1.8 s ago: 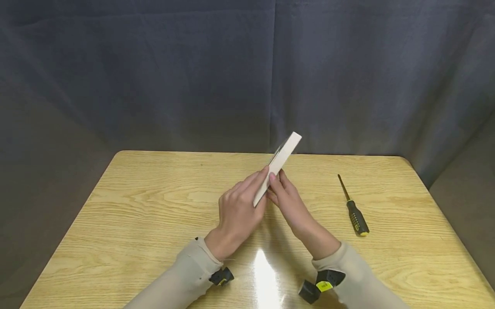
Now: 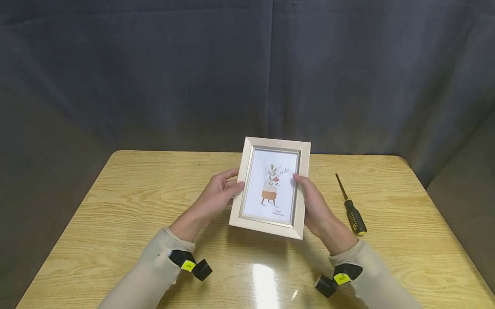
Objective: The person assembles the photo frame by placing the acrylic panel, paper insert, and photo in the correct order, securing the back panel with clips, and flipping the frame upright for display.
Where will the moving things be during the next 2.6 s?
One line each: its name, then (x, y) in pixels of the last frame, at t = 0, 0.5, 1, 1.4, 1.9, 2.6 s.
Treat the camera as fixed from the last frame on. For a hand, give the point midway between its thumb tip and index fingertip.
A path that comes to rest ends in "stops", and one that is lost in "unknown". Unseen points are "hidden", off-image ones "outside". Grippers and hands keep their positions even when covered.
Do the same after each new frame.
light wooden photo frame: (271, 187) (266, 183) (266, 190) (266, 195) (265, 200) (266, 204)
left hand: (247, 175) (243, 177) (243, 182) (244, 186) (244, 192) (248, 199)
right hand: (287, 173) (290, 178) (289, 186) (286, 191) (285, 197) (287, 200)

